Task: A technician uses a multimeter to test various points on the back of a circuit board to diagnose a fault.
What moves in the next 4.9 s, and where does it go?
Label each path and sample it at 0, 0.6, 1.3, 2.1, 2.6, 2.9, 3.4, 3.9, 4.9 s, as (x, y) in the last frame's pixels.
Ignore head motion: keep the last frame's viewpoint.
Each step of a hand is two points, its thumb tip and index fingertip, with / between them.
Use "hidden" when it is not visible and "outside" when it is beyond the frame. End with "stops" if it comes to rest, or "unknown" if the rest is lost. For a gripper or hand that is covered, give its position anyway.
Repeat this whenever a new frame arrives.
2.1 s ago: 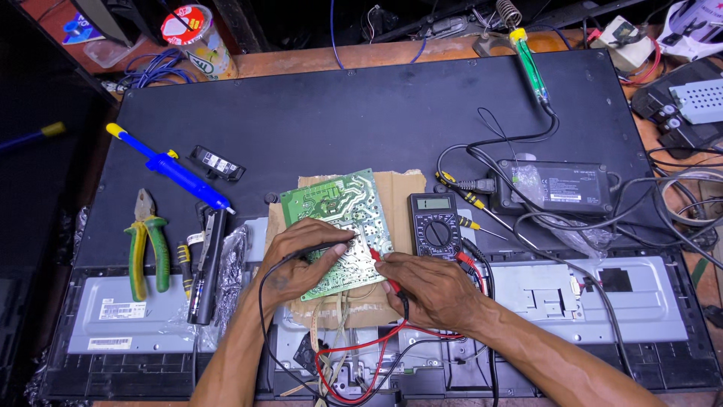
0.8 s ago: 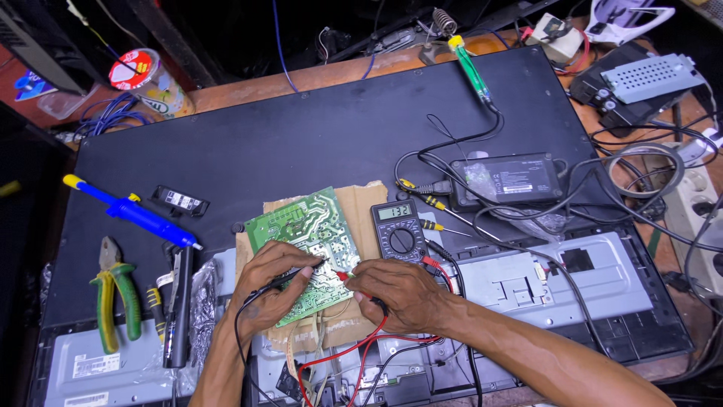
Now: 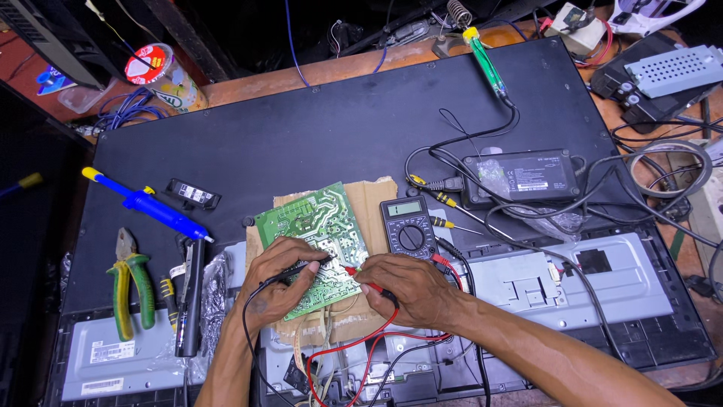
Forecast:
right hand: (364, 286)/(360, 285) (364, 286)/(361, 284) (363, 286)/(362, 286) (366, 281)/(358, 278) (367, 279)/(352, 273) stops

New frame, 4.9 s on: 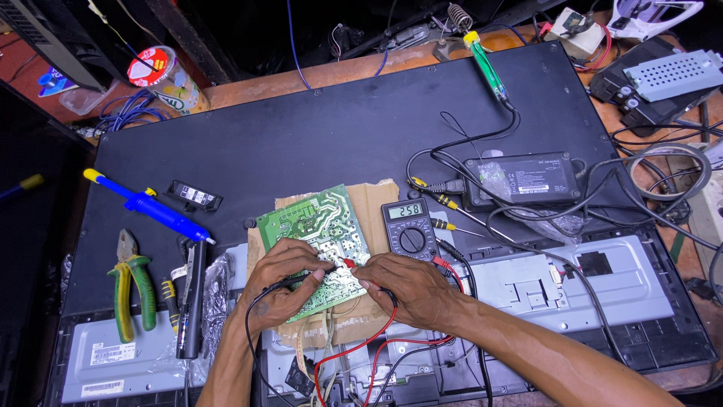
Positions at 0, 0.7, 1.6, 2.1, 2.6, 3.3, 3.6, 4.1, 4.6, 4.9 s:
left hand: (324, 269)/(332, 267) (310, 262)/(319, 263) (314, 261)/(318, 263) (313, 262)/(318, 264) (314, 268)/(321, 270) (316, 270)/(326, 272) (317, 271)/(326, 273) (319, 270)/(328, 272) (310, 261)/(320, 260) (310, 260)/(321, 261)
right hand: (368, 283)/(355, 277) (363, 291)/(357, 288) (363, 291)/(353, 287) (362, 290)/(354, 289) (363, 286)/(351, 279) (364, 284)/(350, 278) (361, 284)/(350, 277) (362, 285)/(353, 280) (358, 293)/(351, 288) (359, 295)/(348, 290)

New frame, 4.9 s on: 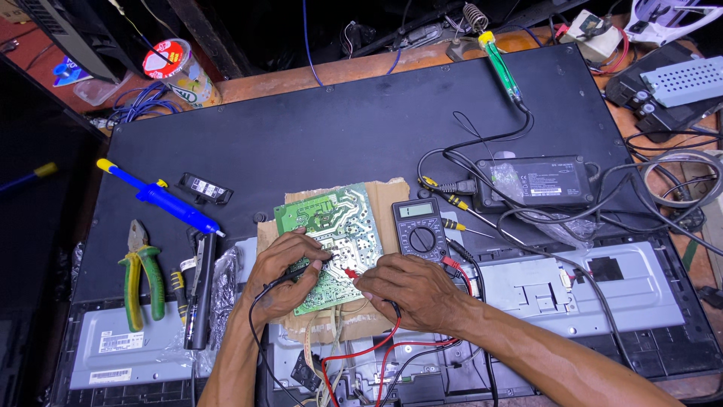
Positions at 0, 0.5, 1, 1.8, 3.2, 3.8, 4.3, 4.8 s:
left hand: (320, 256)/(330, 257) (320, 258)/(329, 259) (321, 258)/(330, 256) (323, 267)/(332, 264) (327, 270)/(335, 266) (326, 269)/(333, 266) stops
right hand: (368, 293)/(357, 287) (370, 291)/(359, 285) (370, 290)/(360, 285) (370, 286)/(358, 281) (369, 280)/(358, 272) stops

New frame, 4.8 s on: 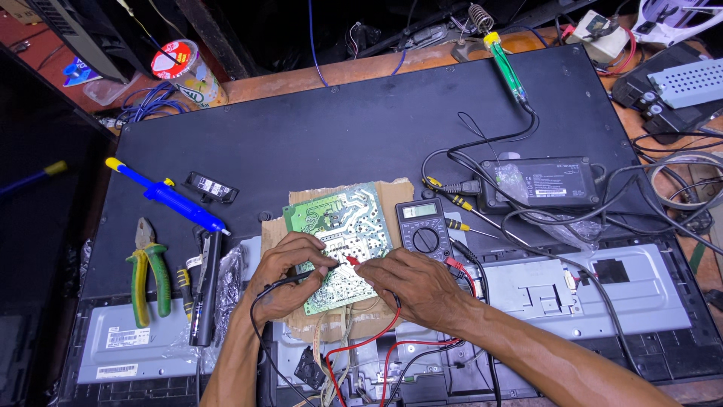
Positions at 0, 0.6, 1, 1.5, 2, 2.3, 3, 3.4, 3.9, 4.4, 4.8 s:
red multimeter probe: (365, 271) (365, 271) (370, 274) (367, 279) (368, 278) (368, 278) (370, 275) (373, 279) (386, 280) (373, 297) (371, 293)
black multimeter probe: (311, 272) (310, 273) (308, 267) (309, 266) (310, 264) (309, 265) (312, 264) (304, 260) (302, 257) (301, 256) (292, 247)
left hand: (326, 266)/(335, 264) (325, 266)/(335, 263) (321, 259)/(330, 254) (322, 258)/(331, 253) (323, 257)/(331, 253) (323, 257)/(331, 253) (326, 257)/(333, 249) (316, 253)/(324, 241) (312, 252)/(318, 243) (312, 251)/(320, 243) (299, 240)/(307, 232)
right hand: (374, 283)/(359, 274) (373, 282)/(359, 273) (375, 285)/(363, 278) (374, 288)/(363, 284) (376, 287)/(364, 283) (374, 286)/(365, 283) (376, 283)/(368, 280) (376, 289)/(368, 286) (381, 284)/(377, 284) (378, 306)/(371, 305) (377, 303)/(364, 299)

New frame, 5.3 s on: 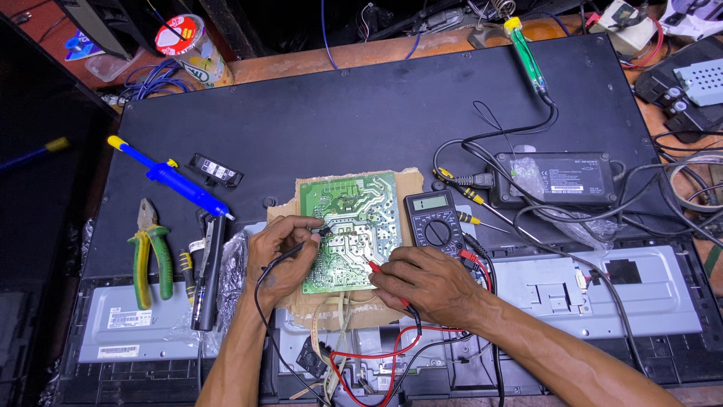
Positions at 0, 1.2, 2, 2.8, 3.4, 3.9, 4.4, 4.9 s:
red multimeter probe: (385, 278) (395, 273) (387, 261) (383, 270) (381, 271) (382, 271) (386, 265) (372, 274)
black multimeter probe: (306, 241) (324, 256) (283, 238) (276, 250) (270, 251) (271, 254) (281, 247) (312, 254)
left hand: (315, 236)/(321, 229) (335, 255)/(344, 245) (299, 212)/(297, 201) (289, 220)/(293, 195) (283, 221)/(286, 194) (285, 221)/(287, 195) (302, 215)/(306, 201) (333, 250)/(339, 226)
right hand: (379, 287)/(376, 281) (389, 274)/(382, 273) (390, 274)/(375, 267) (380, 284)/(369, 271) (382, 283)/(369, 274) (383, 281)/(370, 273) (384, 280)/(374, 270) (385, 281)/(365, 272)

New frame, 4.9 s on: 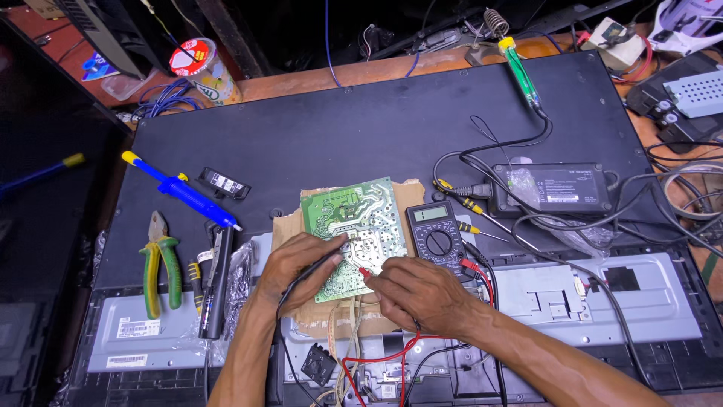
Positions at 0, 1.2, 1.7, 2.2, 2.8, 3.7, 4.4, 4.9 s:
red multimeter probe: (376, 282) (373, 275) (373, 275) (375, 276) (369, 277) (384, 262) (396, 276) (394, 277)
black multimeter probe: (319, 262) (321, 263) (322, 264) (321, 263) (313, 267) (312, 262) (342, 311) hidden
left hand: (339, 258)/(344, 235) (339, 261)/(341, 254) (340, 261)/(341, 254) (338, 259)/(339, 249) (324, 262)/(322, 258) (324, 255)/(323, 248) (336, 298)/(352, 282) (365, 322)/(387, 303)
right hand: (388, 288)/(369, 279) (379, 286)/(362, 270) (378, 286)/(363, 270) (383, 287)/(366, 273) (379, 290)/(359, 275) (394, 282)/(376, 267) (416, 274)/(388, 261) (429, 282)/(414, 275)

